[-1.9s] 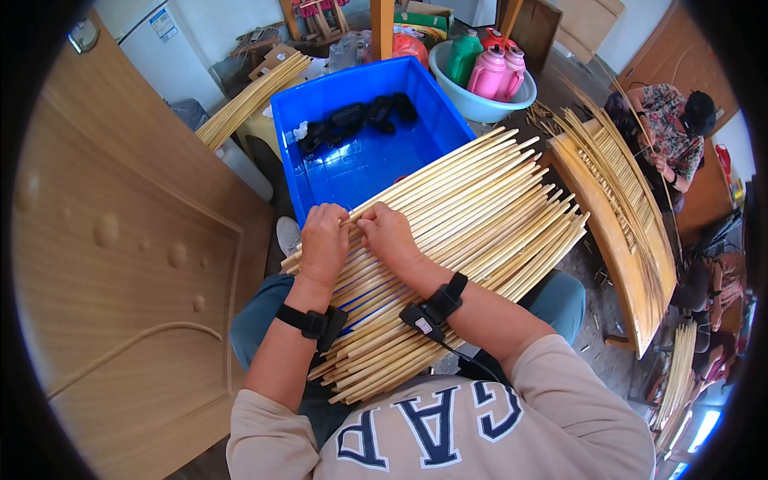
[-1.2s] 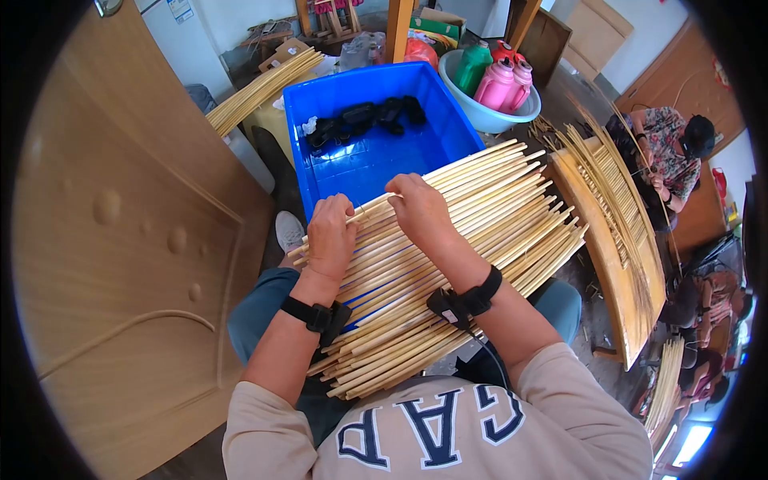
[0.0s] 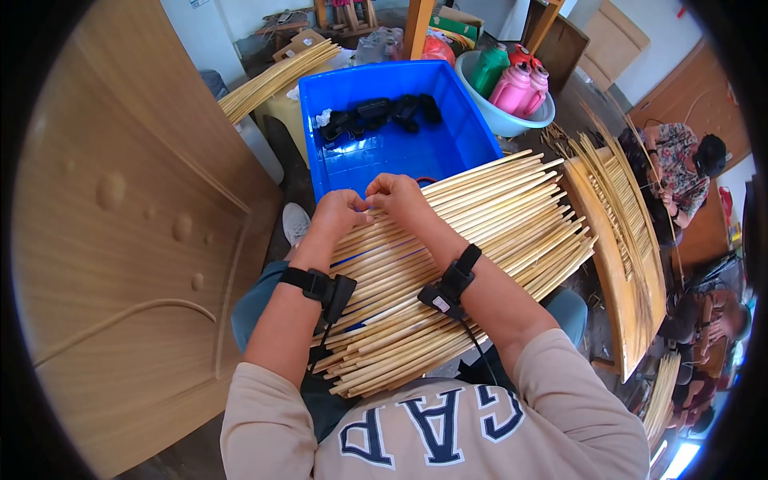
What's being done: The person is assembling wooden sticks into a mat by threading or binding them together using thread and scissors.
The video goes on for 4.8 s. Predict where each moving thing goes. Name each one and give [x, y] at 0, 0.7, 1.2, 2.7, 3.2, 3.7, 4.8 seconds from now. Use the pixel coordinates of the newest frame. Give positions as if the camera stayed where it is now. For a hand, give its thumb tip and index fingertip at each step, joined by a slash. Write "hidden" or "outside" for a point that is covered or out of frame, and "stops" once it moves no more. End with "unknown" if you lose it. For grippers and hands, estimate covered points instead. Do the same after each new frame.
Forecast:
needle with white thread: [366, 206] [391, 182] [437, 155] [397, 196] [384, 213] [378, 215] [376, 215]
right hand: [370, 195]/[373, 192] [394, 160]/[395, 160] [438, 144]/[441, 146] [396, 192]/[401, 191] [386, 211]/[388, 213] [385, 218]/[387, 222] [385, 216]/[385, 219]

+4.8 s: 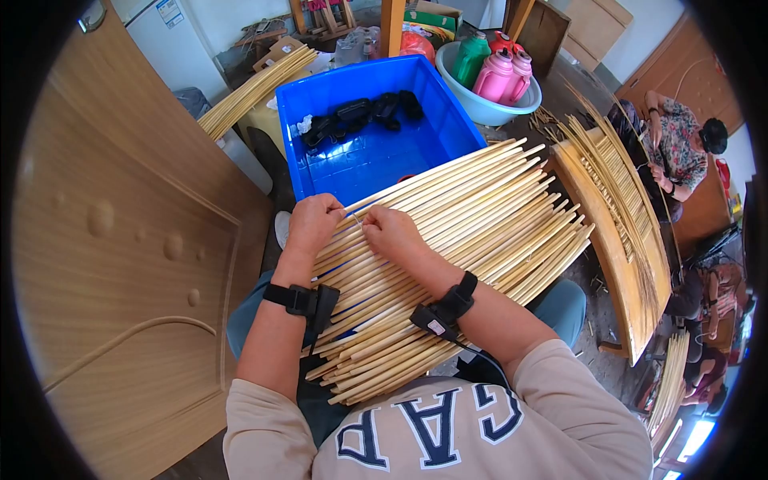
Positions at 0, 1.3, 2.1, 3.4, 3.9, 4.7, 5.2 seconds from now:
needle with white thread: [358, 220] [355, 220] [354, 212] [386, 166] [391, 166] [398, 177] [369, 197]
left hand: [344, 208]/[339, 207] [350, 215]/[345, 212] [350, 215]/[344, 212] [351, 217]/[350, 210] [361, 214]/[357, 207] [346, 198]/[340, 203] [353, 216]/[349, 221]
right hand: [366, 221]/[368, 223] [364, 216]/[370, 215] [353, 207]/[355, 201] [401, 120]/[396, 127] [401, 126]/[400, 130] [410, 147]/[407, 153] [375, 192]/[376, 192]

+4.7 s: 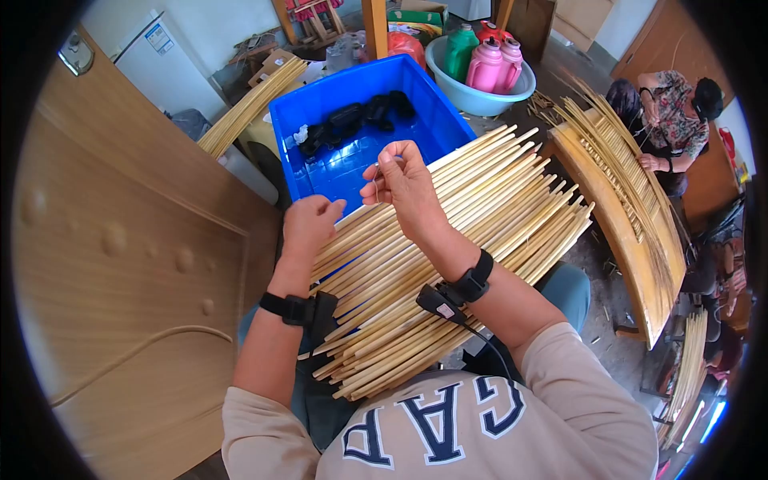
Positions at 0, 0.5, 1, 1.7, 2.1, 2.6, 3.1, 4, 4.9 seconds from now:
needle with white thread: [378, 178] [358, 199] [342, 215] [335, 214] [341, 210] [345, 209] [356, 201] [362, 178] [345, 209]
left hand: [336, 202]/[330, 207] [346, 218]/[342, 224] [326, 212]/[321, 213] [334, 215]/[329, 213] [337, 217]/[332, 213] [343, 215]/[340, 211] [342, 216]/[337, 214] [342, 217]/[338, 215] [336, 214]/[331, 213]
right hand: [386, 147]/[385, 154] [363, 193]/[364, 193] [358, 205]/[354, 207] [339, 208]/[334, 206] [342, 190]/[345, 189] [345, 192]/[348, 189] [360, 177]/[360, 176] [362, 159]/[362, 160] [359, 196]/[353, 195]

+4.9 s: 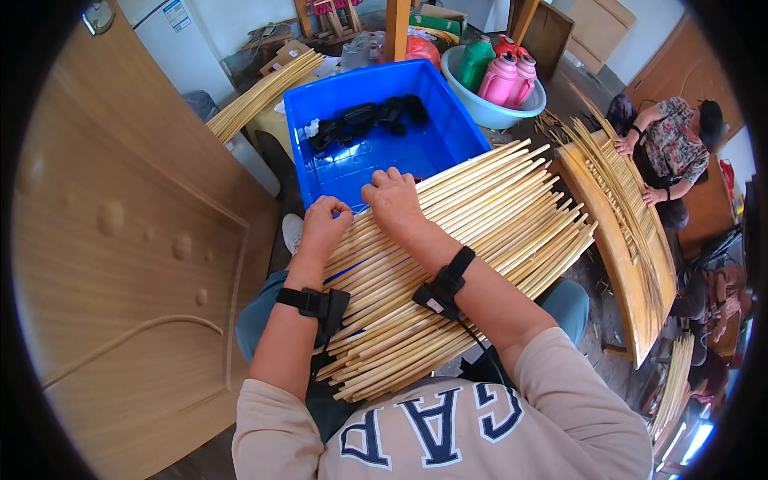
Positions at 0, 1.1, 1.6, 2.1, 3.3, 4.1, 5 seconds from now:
needle with white thread: [360, 208] [348, 210] [362, 210] [367, 208] [384, 174] [441, 211] [394, 243]
left hand: [350, 212]/[345, 210] [349, 210]/[348, 210] [350, 213]/[348, 210] [360, 214]/[357, 210] [356, 214]/[354, 212] [370, 224]/[364, 213] [395, 242]/[392, 240]
right hand: [375, 195]/[369, 194] [352, 210]/[351, 203] [368, 185]/[372, 182] [370, 185]/[372, 183] [392, 153]/[392, 155] [446, 201]/[448, 202] [404, 190]/[394, 173]

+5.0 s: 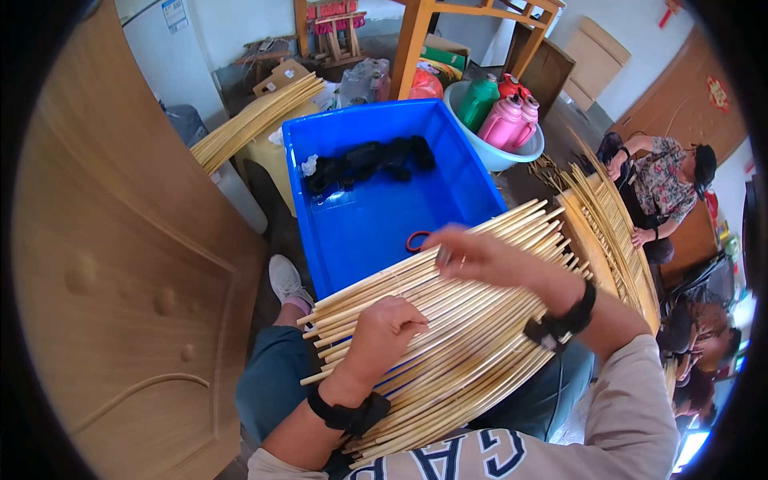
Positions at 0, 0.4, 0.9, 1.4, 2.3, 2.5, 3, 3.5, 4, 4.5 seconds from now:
red-handled scissors: [419, 242] [419, 242] [424, 250] [420, 254] [535, 472] outside [452, 478] [463, 459] [492, 388] [416, 331]
needle with white thread: [425, 324] [417, 337] [396, 320] [398, 312] [367, 281] [368, 270] [367, 265] [360, 266] [360, 274] [360, 285]
left hand: [425, 323]/[422, 321] [409, 337]/[407, 334] [394, 323]/[389, 318] [393, 318]/[387, 314] [368, 265]/[366, 262] [356, 244]/[354, 241] [345, 228]/[343, 226] [334, 238]/[330, 233] [328, 246]/[326, 244] [344, 256]/[344, 259]
right hand: [441, 271]/[430, 250] [441, 254]/[432, 251] [431, 245]/[428, 228] [427, 243]/[425, 233] [532, 444]/[529, 436] [493, 475]/[484, 470] outside/[429, 461] [452, 466]/[435, 445] [469, 361]/[463, 381] [416, 279]/[394, 328]

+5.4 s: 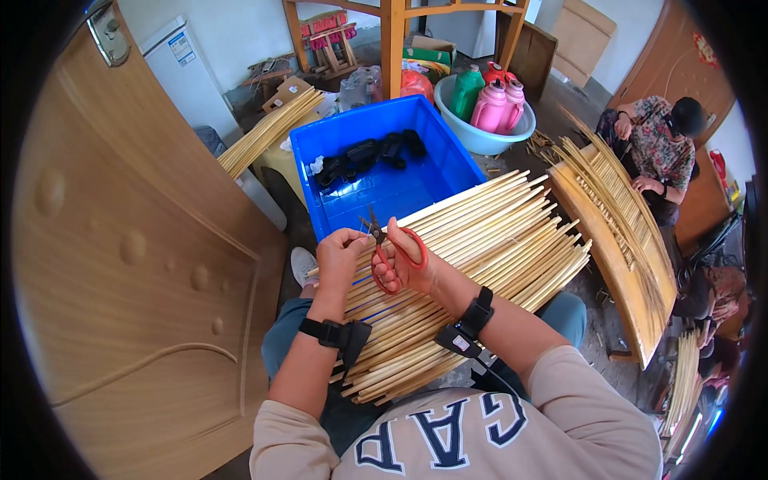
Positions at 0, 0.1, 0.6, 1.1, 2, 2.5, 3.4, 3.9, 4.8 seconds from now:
red-handled scissors: [388, 247] [387, 248] [391, 244] [400, 246] [561, 334] [530, 361] [516, 53] [399, 214] [359, 222]
needle with white thread: [364, 235] [363, 236] [370, 231] [373, 235] [325, 327] [464, 363] hidden hidden [351, 369]
left hand: [364, 235]/[365, 236] [363, 236]/[363, 236] [368, 218]/[370, 221] [368, 227]/[373, 229] [307, 316]/[319, 302] [459, 348]/[460, 349] [270, 387]/[293, 374] [290, 385]/[306, 379] [347, 372]/[369, 377]
right hand: [394, 215]/[381, 258] [393, 217]/[382, 260] [407, 209]/[381, 258] [411, 213]/[395, 254] [554, 330]/[556, 346] [525, 359]/[527, 363] [528, 56]/[520, 47] [403, 210]/[392, 205] [352, 388]/[330, 361]

